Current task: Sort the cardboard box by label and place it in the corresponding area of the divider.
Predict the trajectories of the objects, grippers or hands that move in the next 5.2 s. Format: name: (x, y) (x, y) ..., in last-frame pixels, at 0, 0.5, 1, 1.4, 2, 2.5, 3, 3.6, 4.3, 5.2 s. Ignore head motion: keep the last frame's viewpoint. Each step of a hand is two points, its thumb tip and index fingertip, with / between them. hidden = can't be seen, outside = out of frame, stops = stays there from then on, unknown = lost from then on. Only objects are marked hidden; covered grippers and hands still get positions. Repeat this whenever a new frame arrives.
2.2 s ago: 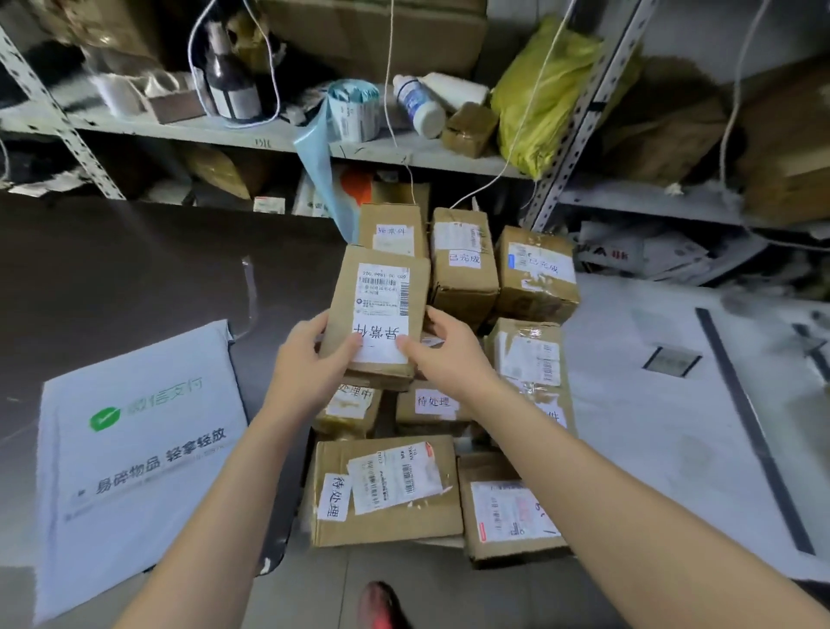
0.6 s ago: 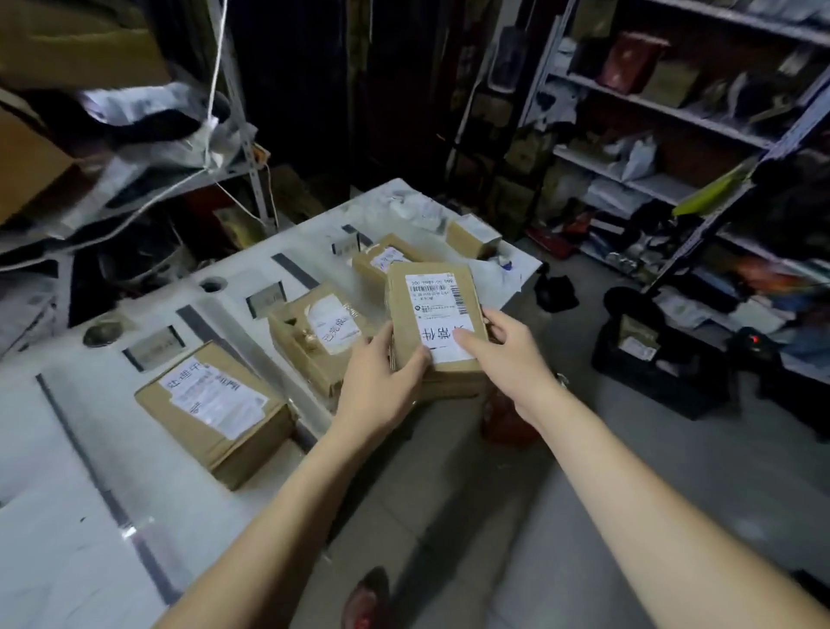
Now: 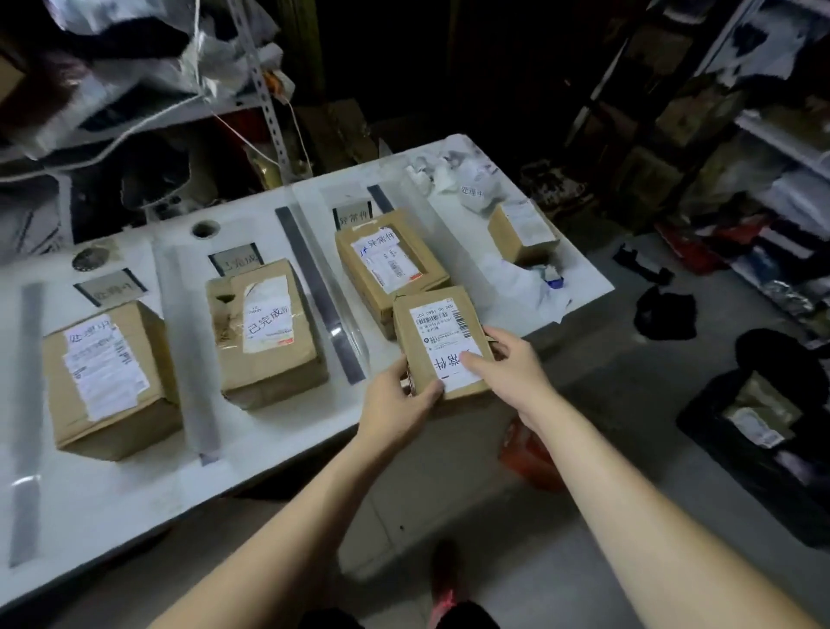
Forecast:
clear-taped cardboard box marked 异常件: outside outside outside outside outside outside outside outside outside (370, 232)
left hand: (441, 383)/(433, 355) (439, 371)/(432, 348) (389, 349)/(351, 325) (118, 411)/(63, 373) outside outside outside outside outside (368, 271)/(368, 245)
right hand: (465, 354)/(477, 325) (452, 346)/(462, 317) (413, 322)/(415, 286) (202, 364)/(199, 302) outside outside outside outside outside (402, 257)/(409, 234)

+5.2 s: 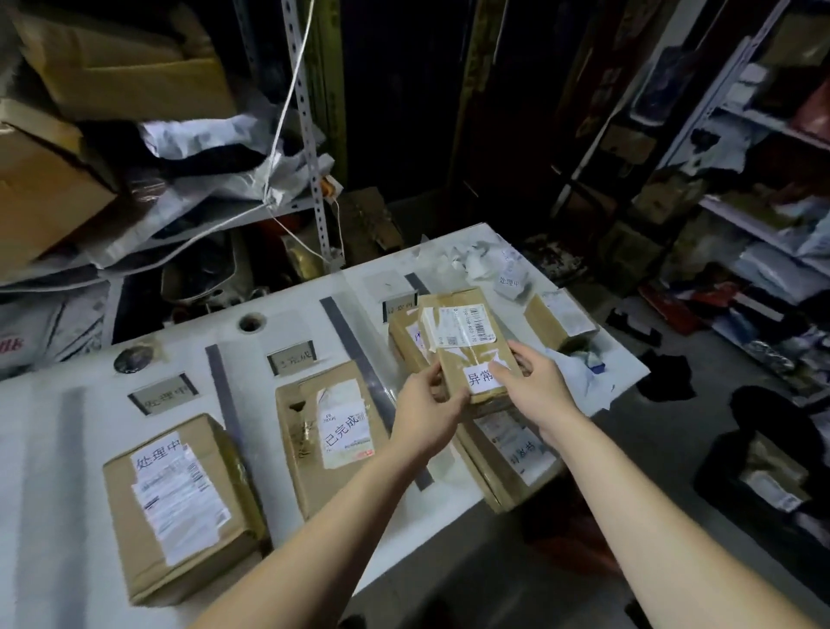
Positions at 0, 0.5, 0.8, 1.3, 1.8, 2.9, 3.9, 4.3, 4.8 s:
clear-taped cardboard box marked 异常件: (469, 348) (474, 352) (486, 353) stops
left hand: (469, 386)/(464, 359) (484, 389)/(461, 367) (348, 387)/(311, 352) outside unknown
right hand: (495, 368)/(496, 343) (501, 369)/(498, 343) (390, 366)/(384, 323) outside outside outside unknown

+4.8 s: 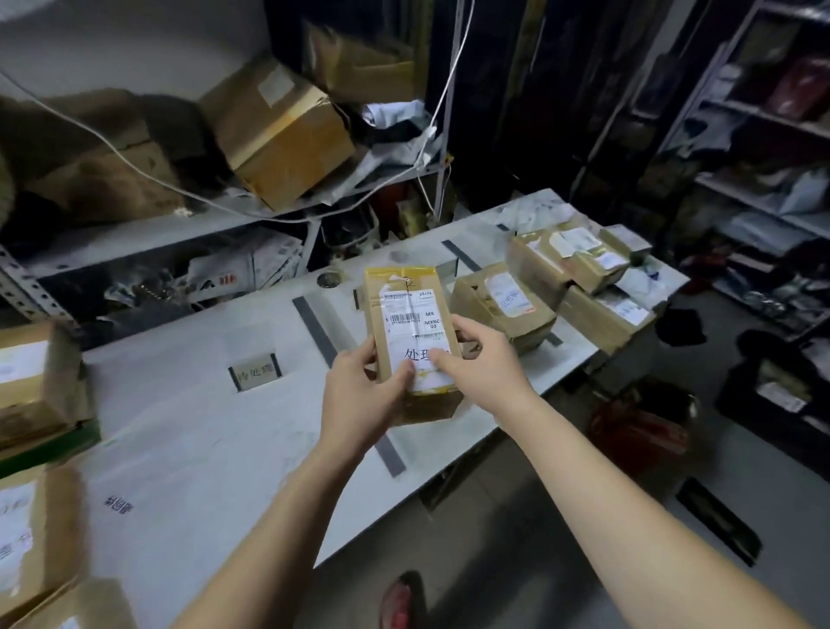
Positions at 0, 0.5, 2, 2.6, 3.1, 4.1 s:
yellow-taped cardboard box marked 处理中: (412, 337) (421, 300) hidden hidden hidden (414, 301)
small cardboard box marked 待处理: outside outside outside outside outside (213, 423)
left hand: (412, 357)/(398, 328) (433, 314)/(421, 296) outside outside outside (187, 463)/(187, 431)
right hand: (433, 349)/(437, 316) (442, 305)/(444, 284) outside outside outside (227, 427)/(238, 383)

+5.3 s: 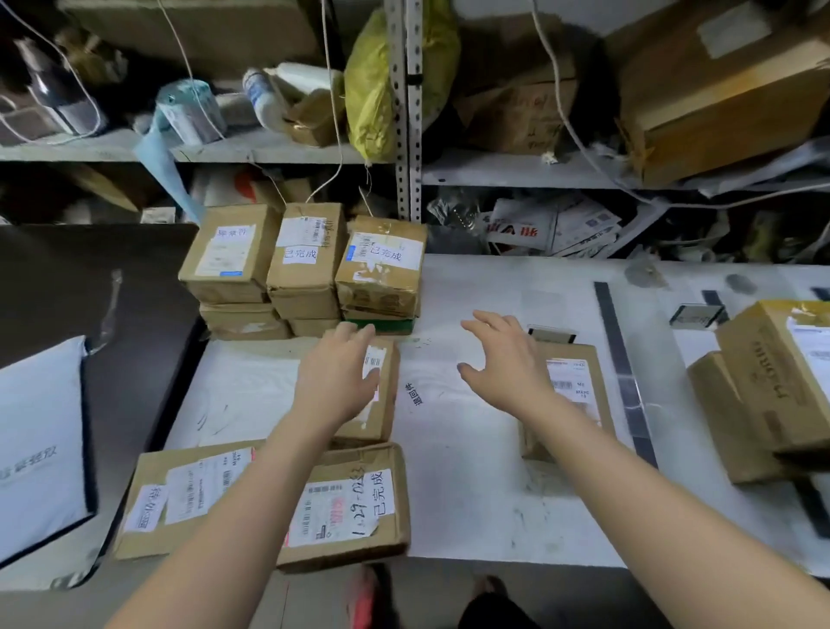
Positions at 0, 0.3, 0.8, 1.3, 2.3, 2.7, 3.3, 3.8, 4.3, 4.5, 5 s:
small cardboard box marked 处理中: (373, 389) (373, 389) (357, 374) (477, 345) outside outside (801, 527) stops
left hand: (374, 366)/(369, 326) (315, 375)/(301, 348) (338, 388)/(339, 364) (462, 361)/(463, 330) outside outside outside/(793, 528) (718, 550)/(673, 486) (345, 559)/(308, 496) (279, 555)/(246, 510) (297, 532)/(288, 527)
right hand: (460, 361)/(465, 320) (380, 377)/(398, 341) (361, 387)/(380, 365) (494, 365)/(505, 343) outside outside outside (762, 512)/(750, 452) (494, 516)/(491, 448) (424, 514)/(424, 454) (378, 508)/(385, 475)

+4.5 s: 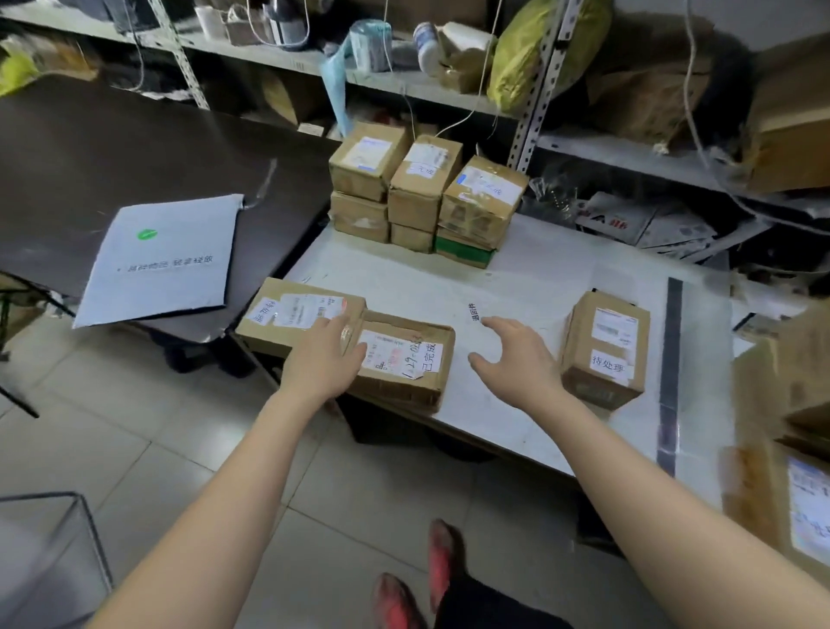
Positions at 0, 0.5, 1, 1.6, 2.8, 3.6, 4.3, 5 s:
cardboard box marked 已完成 with handwritten numbers: (401, 359) (400, 359) (423, 346) (807, 493) outside outside stops
left hand: (363, 341)/(346, 311) (366, 356)/(359, 354) (392, 347)/(377, 312) (757, 488)/(756, 412) outside outside (668, 334)/(618, 273) (300, 300)/(273, 267)
right hand: (473, 350)/(484, 315) (429, 363)/(440, 347) (450, 357)/(466, 337) outside outside outside (746, 333)/(746, 283) (392, 291)/(393, 264)

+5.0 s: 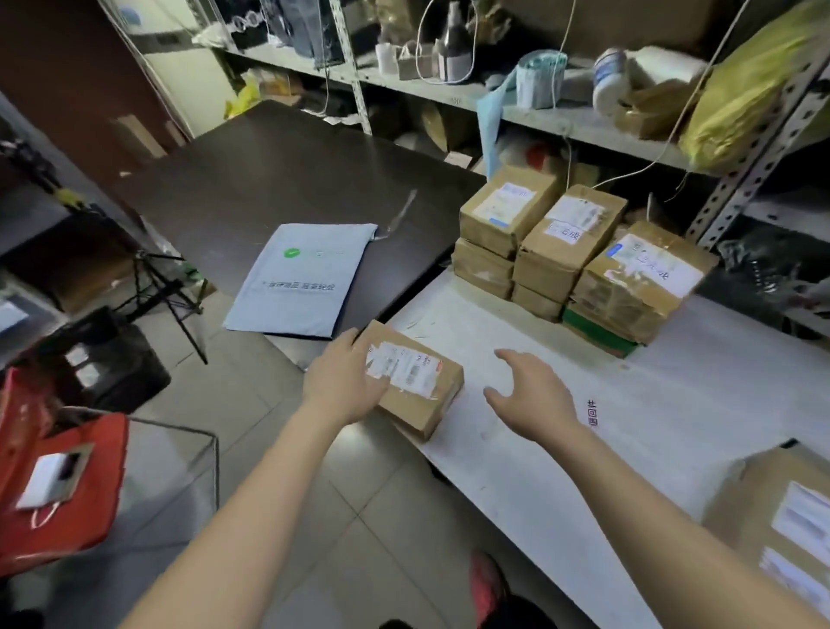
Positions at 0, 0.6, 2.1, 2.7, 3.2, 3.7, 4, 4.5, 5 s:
wide flat cardboard box marked 待处理: (405, 375) (404, 372) hidden outside outside outside stops
left hand: (386, 373)/(371, 329) (372, 365)/(366, 351) unknown
right hand: (488, 384)/(499, 348) (427, 391)/(443, 386) unknown

